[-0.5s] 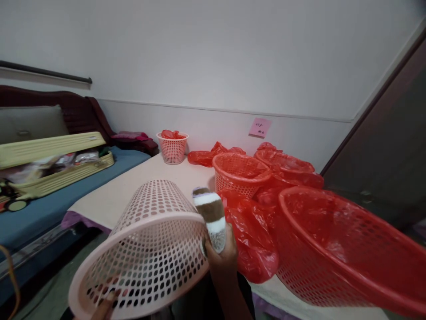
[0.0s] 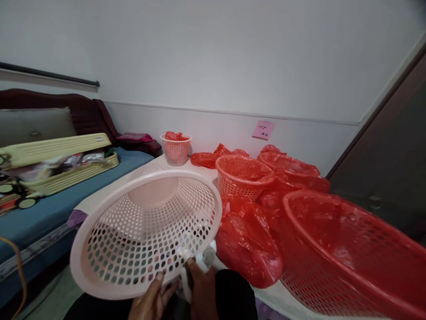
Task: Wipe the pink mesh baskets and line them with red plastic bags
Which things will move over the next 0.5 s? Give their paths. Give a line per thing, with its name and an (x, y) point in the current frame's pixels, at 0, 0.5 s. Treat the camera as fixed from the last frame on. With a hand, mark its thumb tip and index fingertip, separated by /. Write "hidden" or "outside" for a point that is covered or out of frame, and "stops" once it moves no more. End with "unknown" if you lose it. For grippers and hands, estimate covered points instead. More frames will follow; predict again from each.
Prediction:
empty pale pink mesh basket: (150, 231) (151, 244)
brown and white striped cloth: (196, 260) (222, 230)
left hand: (168, 277)/(162, 258) (106, 272)/(103, 265)
right hand: (192, 257)/(198, 244) (213, 246)/(218, 238)

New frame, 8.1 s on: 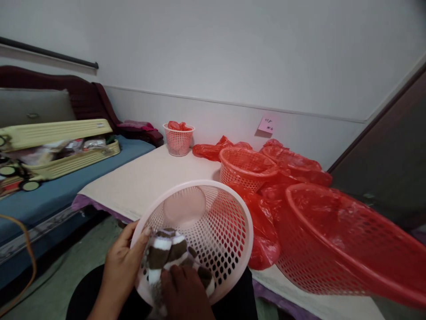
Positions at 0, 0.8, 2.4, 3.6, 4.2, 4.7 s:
empty pale pink mesh basket: (193, 236) (196, 249) (188, 245) (184, 240) (186, 240) (188, 226)
brown and white striped cloth: (170, 262) hidden (180, 234) hidden (159, 260) (157, 252)
left hand: (151, 227)/(149, 221) (149, 260)/(155, 247) (141, 254)/(146, 242) (132, 250)/(137, 242) (136, 242)/(140, 230) (142, 234)/(140, 228)

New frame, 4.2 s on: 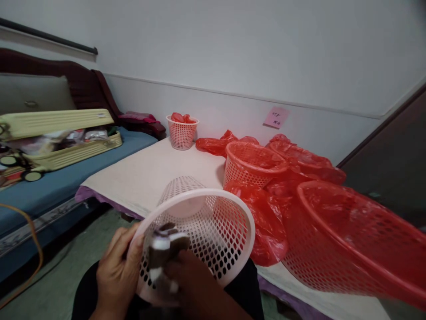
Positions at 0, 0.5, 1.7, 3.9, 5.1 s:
empty pale pink mesh basket: (194, 236) (196, 222) (194, 226) (192, 235) (192, 221)
left hand: (142, 237)/(146, 225) (149, 230)/(145, 222) (147, 212)/(145, 207) (137, 244)/(143, 233) (142, 234)/(143, 225)
right hand: (171, 282)/(166, 273) (158, 288)/(160, 256) (176, 291)/(172, 276) unknown

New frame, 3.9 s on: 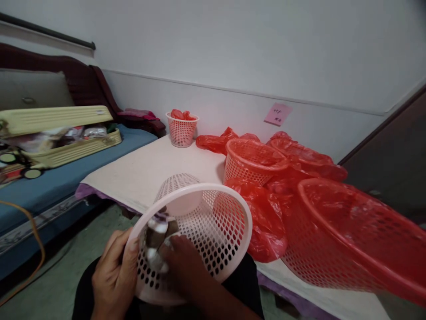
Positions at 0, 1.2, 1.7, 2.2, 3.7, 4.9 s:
empty pale pink mesh basket: (191, 233) (191, 219) (195, 233) (194, 228) (191, 231) (189, 226)
brown and white striped cloth: hidden (160, 244) (185, 226) hidden (165, 266) (182, 231)
left hand: (137, 241)/(143, 230) (141, 232)/(142, 222) (150, 237)/(156, 222) (144, 222)/(149, 210) (138, 223)/(142, 213) (144, 235)/(148, 219)

